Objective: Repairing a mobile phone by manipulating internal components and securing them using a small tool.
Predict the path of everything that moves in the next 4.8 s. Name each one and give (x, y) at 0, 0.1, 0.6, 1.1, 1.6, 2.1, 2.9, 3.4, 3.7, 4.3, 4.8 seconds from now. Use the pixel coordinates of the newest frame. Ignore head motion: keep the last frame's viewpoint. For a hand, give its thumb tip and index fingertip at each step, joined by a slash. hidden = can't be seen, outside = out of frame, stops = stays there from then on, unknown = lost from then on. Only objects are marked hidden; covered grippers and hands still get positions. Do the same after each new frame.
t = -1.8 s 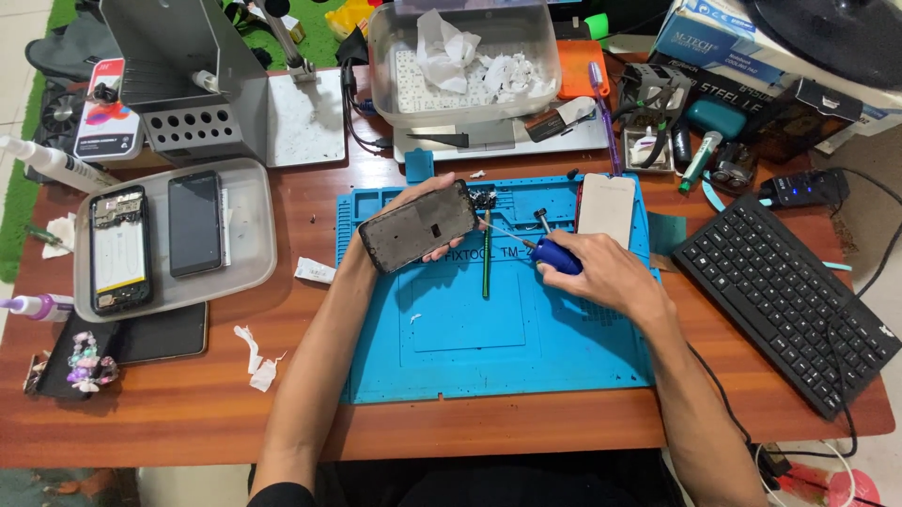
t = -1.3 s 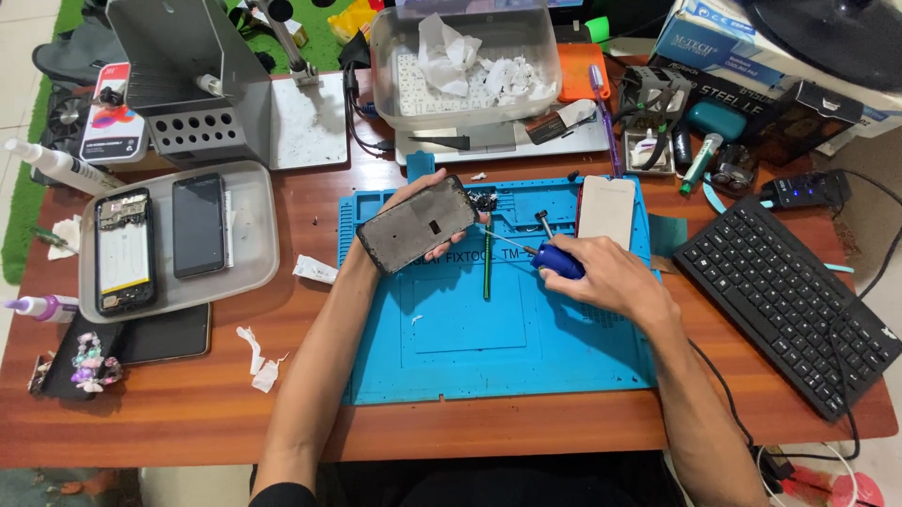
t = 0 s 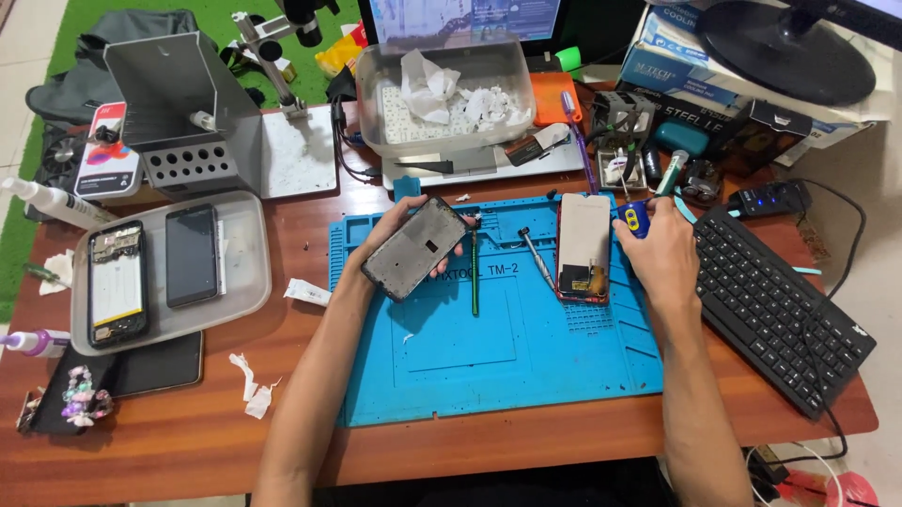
gray phone frame: (416, 248) (414, 248) (414, 249) (406, 245) (405, 243) (410, 245) (422, 263) (440, 259) (426, 242) (421, 252) (429, 251)
thin green precision knife: (475, 273) (475, 273) (475, 273) (475, 273) (489, 273) (508, 258) (510, 257) (523, 256) (511, 250) (495, 270) (504, 248)
left hand: (426, 190)/(470, 227) (424, 192)/(467, 229) (426, 192)/(471, 223) (413, 189)/(462, 211) (411, 189)/(459, 208) (413, 185)/(464, 220) (440, 200)/(465, 253) (475, 280)/(448, 209) (459, 246)/(434, 194) (462, 252)/(429, 208) (464, 250)/(442, 204)
right hand: (618, 221)/(649, 208) (616, 223)/(650, 208) (631, 192)/(643, 187) (471, 264)/(478, 245) (477, 253)/(470, 250) (489, 231)/(494, 222) (478, 237)/(490, 238) (491, 227)/(506, 235) (488, 226)/(495, 231) (475, 251)/(475, 247) (476, 233)/(482, 233)

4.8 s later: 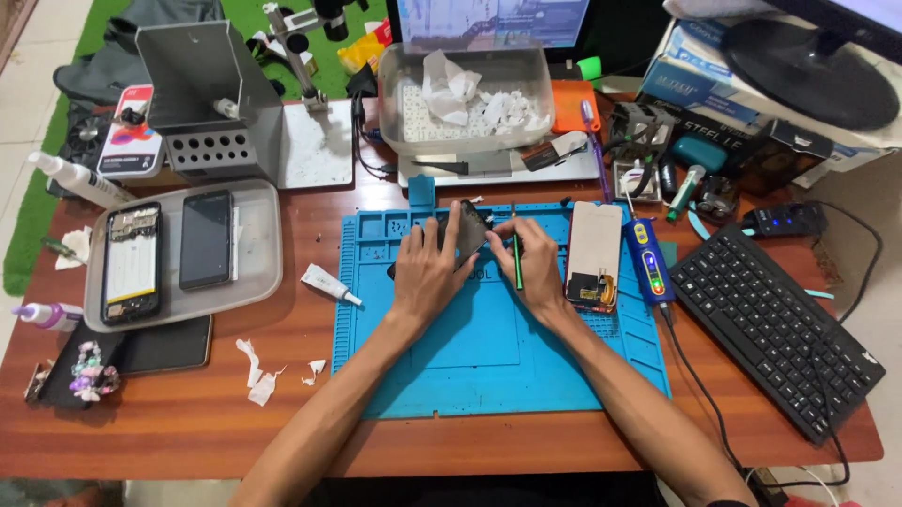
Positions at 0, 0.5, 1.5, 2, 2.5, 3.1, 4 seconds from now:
thin green precision knife: (516, 251) (508, 248) (512, 242) (514, 240) (513, 242) (508, 277) (514, 288)
left hand: (475, 250)/(457, 204) (478, 256)/(456, 209) (488, 259)/(453, 215) (472, 247)/(432, 205) (473, 255)/(439, 214) (473, 260)/(440, 219) (471, 260)/(438, 221)
right hand: (488, 234)/(494, 235) (493, 235)/(494, 235) (497, 232)/(500, 236) (497, 218)/(502, 229) (500, 219)/(494, 220) (487, 258)/(492, 254) (491, 269)/(492, 261)

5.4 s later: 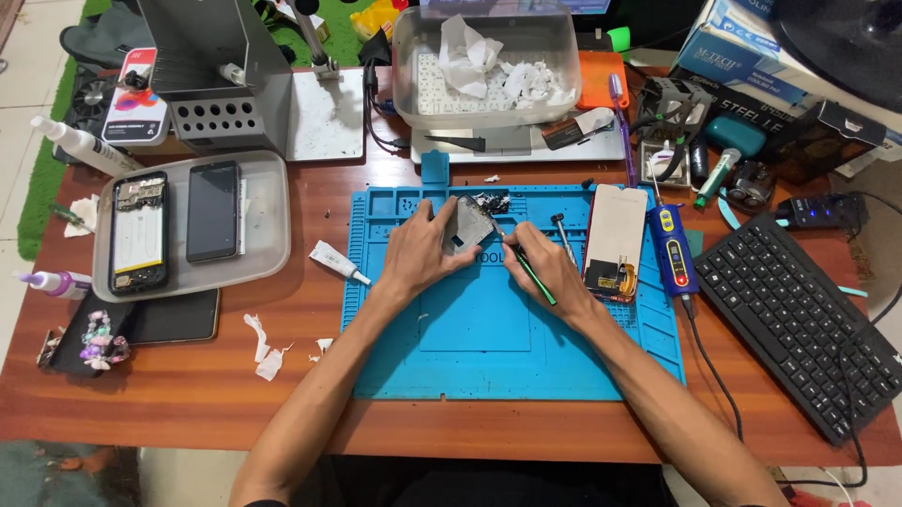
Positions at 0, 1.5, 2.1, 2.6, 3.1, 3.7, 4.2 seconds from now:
gray phone frame: (445, 241) (425, 221) (428, 236) (433, 247) (457, 270) (449, 236) (444, 242)
thin green precision knife: (524, 265) (550, 261) (545, 257) (546, 256) (542, 263) (539, 258) (522, 271)
left hand: (481, 247)/(454, 201) (451, 213)/(447, 190) (409, 190)/(479, 224) (421, 204)/(485, 246) (478, 254)/(504, 245) (478, 245)/(454, 196) (475, 245)/(448, 200)
right hand: (500, 248)/(506, 249) (536, 225)/(535, 227) (529, 227)/(527, 225) (528, 225)/(517, 222) (517, 239)/(509, 230) (520, 231)/(521, 223) (498, 254)/(500, 252)

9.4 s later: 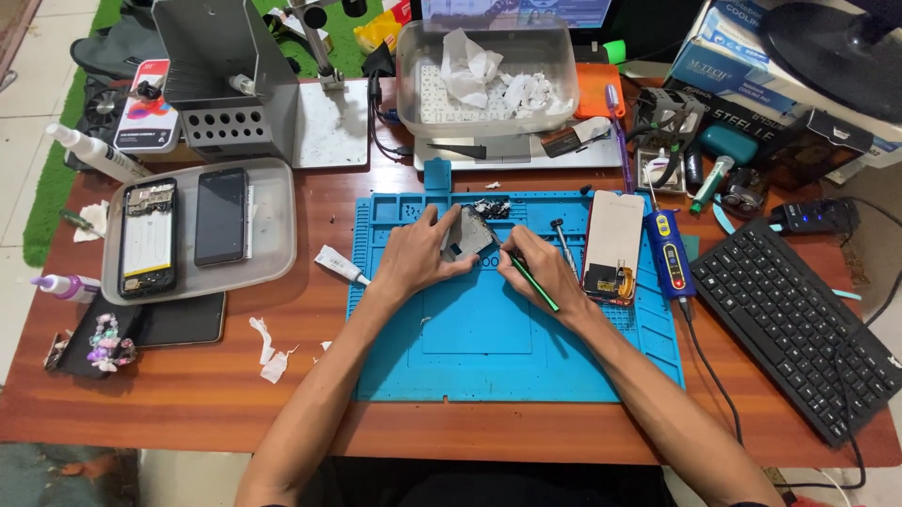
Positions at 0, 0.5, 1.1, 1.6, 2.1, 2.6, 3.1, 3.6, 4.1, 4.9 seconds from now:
left hand: (475, 255)/(458, 209) (477, 257)/(458, 210) (476, 256)/(458, 209) (477, 256)/(459, 211) (476, 256)/(459, 209) (476, 257)/(459, 210) (475, 254)/(459, 208) (475, 255)/(459, 210) (476, 257)/(458, 210) (491, 263)/(480, 204)
right hand: (498, 251)/(505, 255) (496, 249)/(502, 252) (498, 250)/(503, 253) (498, 246)/(504, 252) (498, 248)/(504, 253) (496, 249)/(503, 252) (498, 248)/(503, 251) (499, 243)/(502, 246) (508, 246)/(500, 235) (515, 237)/(509, 231)

